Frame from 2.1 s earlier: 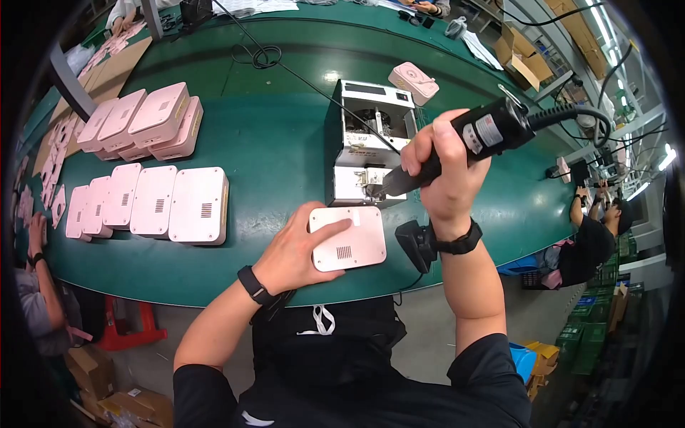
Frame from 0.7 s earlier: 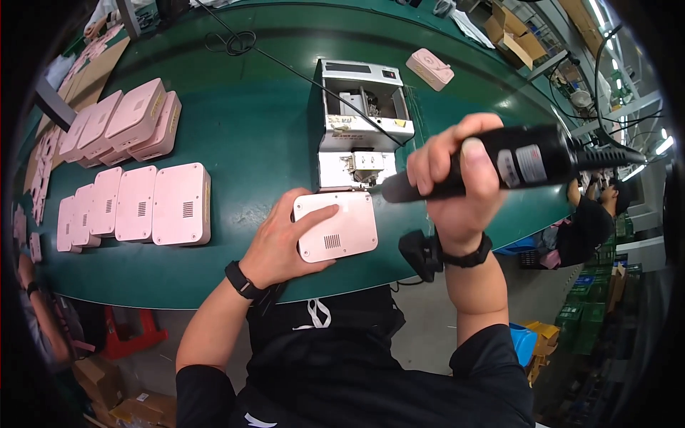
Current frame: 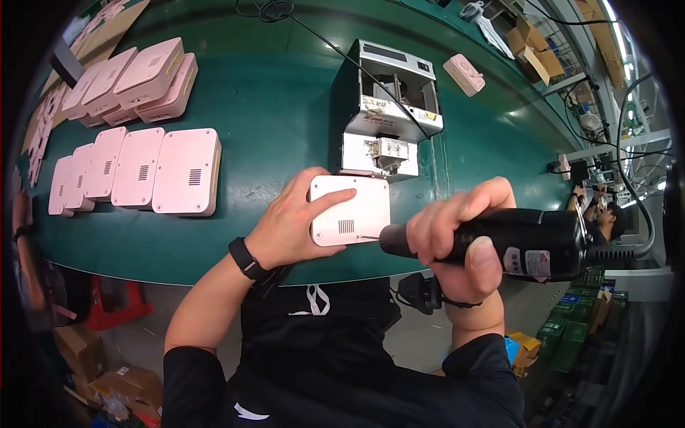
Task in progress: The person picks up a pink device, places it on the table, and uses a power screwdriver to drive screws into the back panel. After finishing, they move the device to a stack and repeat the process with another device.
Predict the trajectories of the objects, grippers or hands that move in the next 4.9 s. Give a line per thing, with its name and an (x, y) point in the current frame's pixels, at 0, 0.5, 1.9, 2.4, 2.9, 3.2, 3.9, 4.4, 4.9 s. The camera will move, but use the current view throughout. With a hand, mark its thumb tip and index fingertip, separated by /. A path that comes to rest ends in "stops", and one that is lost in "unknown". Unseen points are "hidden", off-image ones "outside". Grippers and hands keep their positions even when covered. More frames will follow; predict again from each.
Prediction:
black power screwdriver: (492, 242) (469, 253) (506, 229) (472, 242) (461, 251) (452, 245) (439, 270) (496, 217) (502, 221)
pink plastic device: (350, 210) (350, 212) (373, 215) (371, 216) (373, 217) (368, 218) (374, 223) (357, 231) (238, 48)
left hand: (336, 242)/(354, 192) (338, 243)/(355, 195) (355, 246)/(379, 200) (356, 244)/(378, 200) (355, 245)/(378, 201) (356, 248)/(372, 201) (363, 251)/(376, 205) (340, 264)/(360, 213) (180, 64)/(228, 74)
right hand: (481, 245)/(471, 206) (441, 271)/(448, 224) (517, 226)/(492, 192) (470, 255)/(455, 206) (461, 269)/(455, 220) (464, 299)/(463, 208) (449, 345)/(449, 253) (544, 201)/(506, 180) (503, 204)/(505, 201)

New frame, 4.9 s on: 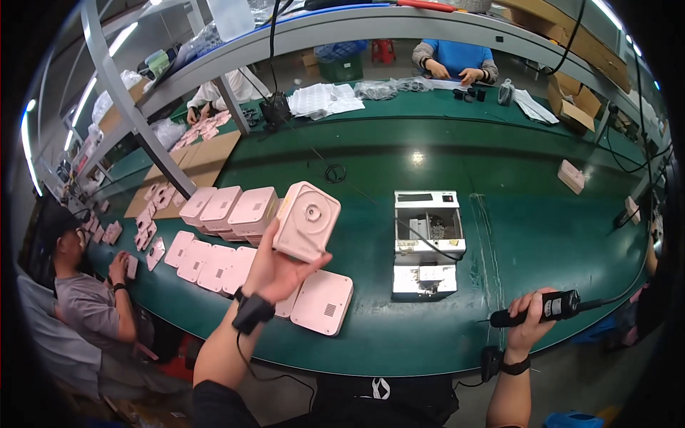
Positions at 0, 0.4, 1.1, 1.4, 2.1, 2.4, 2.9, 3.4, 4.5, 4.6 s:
black power screwdriver: (537, 310) (533, 323) (526, 295) (502, 260) (497, 273) (494, 268) (489, 279) (496, 275) (480, 274) (480, 273)
pink plastic device: (306, 221) (338, 187) stops
pink plastic device: (322, 302) (322, 302) (385, 343) (404, 337) (410, 330) (410, 330) (410, 330) (415, 332) hidden hidden
left hand: (274, 219)/(309, 223) (323, 196)/(320, 195) (363, 372)/(393, 342) (384, 362)/(404, 324) (390, 352)/(408, 316) unknown
right hand: (537, 295)/(540, 290) (527, 309)/(535, 302) (526, 279)/(524, 272) (492, 236)/(485, 229) (482, 261)/(480, 253) (477, 256)/(476, 249) (469, 270)/(472, 262) (477, 260)/(478, 252) (457, 265)/(462, 261) (457, 263)/(461, 260)

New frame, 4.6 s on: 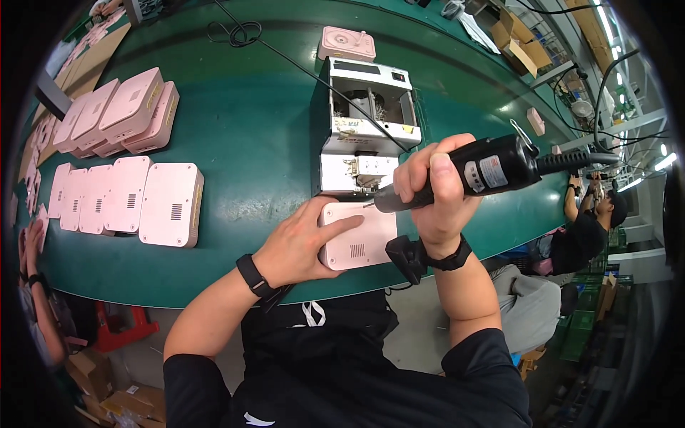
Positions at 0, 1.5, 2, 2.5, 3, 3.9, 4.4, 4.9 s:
black power screwdriver: (463, 174) (434, 168) (430, 186) (506, 163) (481, 156) (484, 221) (476, 236) (478, 148)
pink plastic device: hidden (359, 236) (356, 238) (339, 230) stops
right hand: (434, 157)/(434, 153) (410, 157)/(400, 135) (384, 183)/(391, 161) (478, 135)/(473, 128) (452, 138)/(445, 136) (461, 211)/(457, 193) (450, 231)/(451, 211) (459, 124)/(456, 113)

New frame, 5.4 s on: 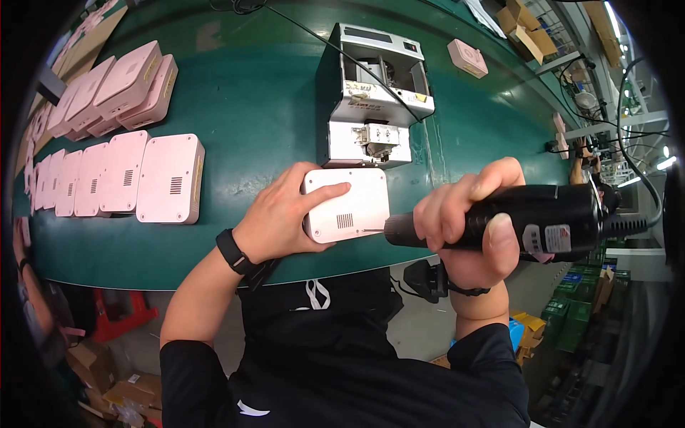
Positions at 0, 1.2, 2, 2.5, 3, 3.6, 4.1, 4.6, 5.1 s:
black power screwdriver: (501, 223) (471, 229) (493, 218) (416, 270) (400, 266) (505, 181) (462, 157) (501, 201) (535, 173)
pink plastic device: (346, 204) (343, 202) (344, 208) (338, 209) (334, 208) (271, 252) outside stops
pink plastic device: (170, 179) (170, 179) (170, 179) (170, 179) (170, 179) (170, 179) (170, 179) (183, 188) (299, 230)
left hand: (324, 238)/(347, 188) (326, 238)/(348, 189) (333, 237)/(353, 190) (334, 238)/(352, 191) (333, 237)/(351, 191) (275, 240)/(280, 203) (257, 69)/(266, 68) (230, 221)/(211, 175) (290, 265)/(308, 212)
right hand: (502, 221)/(481, 184) (450, 234)/(448, 200) (504, 198)/(478, 168) (389, 307)/(403, 219) (368, 301)/(392, 228) (510, 168)/(506, 155) (444, 149)/(453, 145) (499, 185)/(500, 180) (541, 155)/(519, 132)

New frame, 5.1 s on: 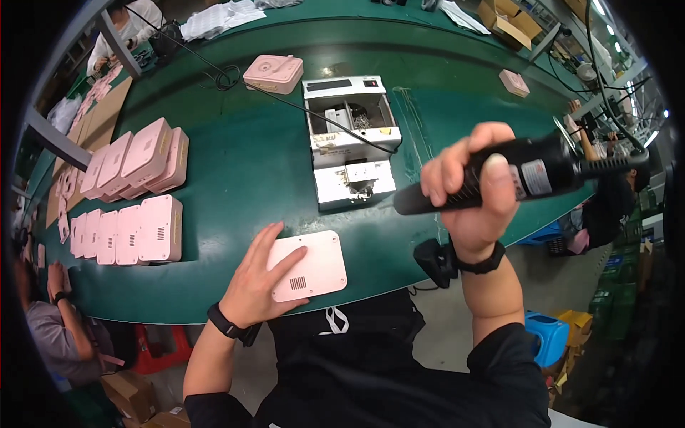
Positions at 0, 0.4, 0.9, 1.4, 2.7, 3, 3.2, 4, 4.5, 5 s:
black power screwdriver: (492, 177) (434, 121) (451, 167) (437, 165) (442, 159) (442, 135) (439, 147) (431, 164) (439, 134) (428, 176)
pink plastic device: (307, 265) (339, 249) (339, 247) hidden (355, 243) (356, 243) (356, 241) (356, 241) (369, 241) (370, 242)
left hand: (303, 296)/(309, 249) (337, 282)/(339, 227) (337, 280)/(335, 223) unknown
right hand: (491, 157)/(471, 139) (406, 108)/(402, 103) (421, 153)/(418, 142) (410, 152)/(409, 142) (421, 137)/(412, 133) (426, 108)/(414, 101) (424, 123)/(411, 115) (404, 154)/(401, 146) (418, 113)/(411, 109) (412, 174)/(397, 147)

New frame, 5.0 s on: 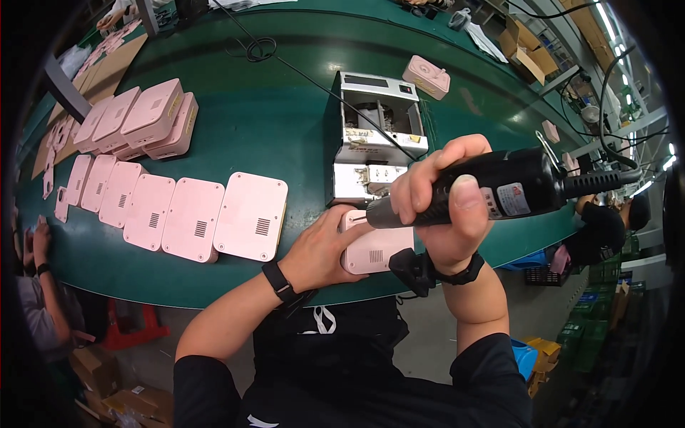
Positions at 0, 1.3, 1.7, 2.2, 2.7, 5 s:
black power screwdriver: (473, 189) (440, 194) (491, 162) (500, 228) (482, 240) (478, 148)
pink plastic device: (378, 243) (374, 246) (351, 245) stops
left hand: (359, 273)/(373, 228) (359, 269)/(373, 228) (343, 279)/(343, 228) (339, 271)/(338, 221) (340, 270)/(339, 221) (344, 275)/(342, 226)
right hand: (463, 185)/(445, 157) (404, 187)/(407, 168) (481, 130)/(466, 122) (503, 212)/(484, 194) (473, 240)/(463, 215) (472, 126)/(459, 118)

